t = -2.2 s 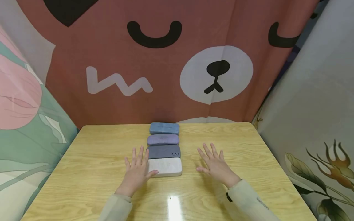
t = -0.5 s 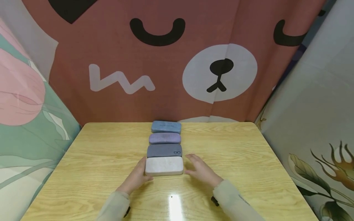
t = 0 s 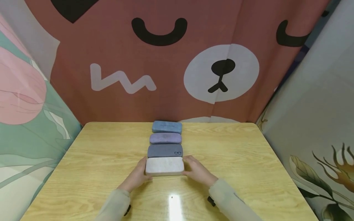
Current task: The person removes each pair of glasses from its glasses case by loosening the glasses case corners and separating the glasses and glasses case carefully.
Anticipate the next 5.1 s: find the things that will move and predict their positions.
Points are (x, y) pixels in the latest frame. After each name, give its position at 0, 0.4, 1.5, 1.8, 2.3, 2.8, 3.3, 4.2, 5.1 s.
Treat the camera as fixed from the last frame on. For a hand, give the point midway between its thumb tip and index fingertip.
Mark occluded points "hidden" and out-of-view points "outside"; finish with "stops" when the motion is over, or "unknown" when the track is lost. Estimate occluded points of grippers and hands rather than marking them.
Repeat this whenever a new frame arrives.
white glasses case: (165, 166) (165, 166) (166, 168) (166, 169) (170, 171) (175, 172) (178, 173) (182, 173) (183, 173)
left hand: (150, 168) (151, 168) (154, 170) (154, 171) (157, 172) (161, 173) (164, 174) unknown
right hand: (183, 166) (182, 167) (181, 168) (182, 168) (186, 170) (191, 172) (195, 172) (198, 174) (198, 174)

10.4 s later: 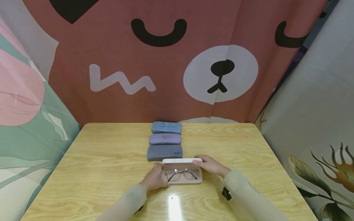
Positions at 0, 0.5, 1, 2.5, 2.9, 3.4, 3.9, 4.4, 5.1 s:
right hand: (195, 159) (200, 156) (198, 162) (182, 174) (184, 175) (185, 177) (184, 176) (186, 176) (190, 176)

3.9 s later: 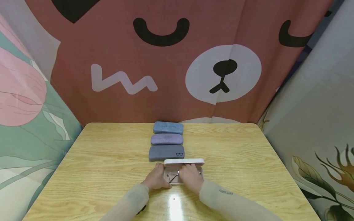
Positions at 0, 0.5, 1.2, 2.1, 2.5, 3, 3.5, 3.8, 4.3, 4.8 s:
thin-framed glasses: (183, 176) (182, 176) (186, 177) (195, 176) (199, 172) (204, 170) (207, 164) (209, 160) (210, 155) (211, 151)
right hand: (186, 177) (188, 177) (192, 177) (202, 175) (204, 172) (208, 169) (213, 163) (214, 159) (216, 154) (217, 151)

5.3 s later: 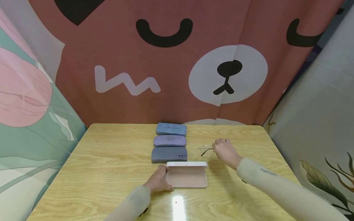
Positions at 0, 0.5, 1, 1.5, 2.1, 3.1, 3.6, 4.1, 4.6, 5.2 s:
thin-framed glasses: (213, 150) (214, 147) (214, 145) (214, 143) (214, 141) (212, 135) (211, 134) stops
right hand: (219, 150) (218, 146) (218, 144) (218, 142) (217, 141) (215, 135) (214, 134) stops

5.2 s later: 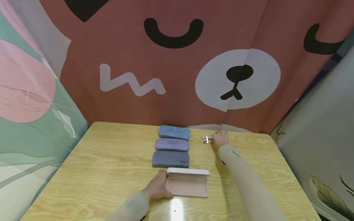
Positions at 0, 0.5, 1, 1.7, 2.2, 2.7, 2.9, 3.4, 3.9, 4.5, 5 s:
right hand: (217, 140) (217, 139) (217, 138) (218, 137) (218, 137) (222, 138) (223, 141) (227, 145) (226, 148) (225, 153) (222, 159)

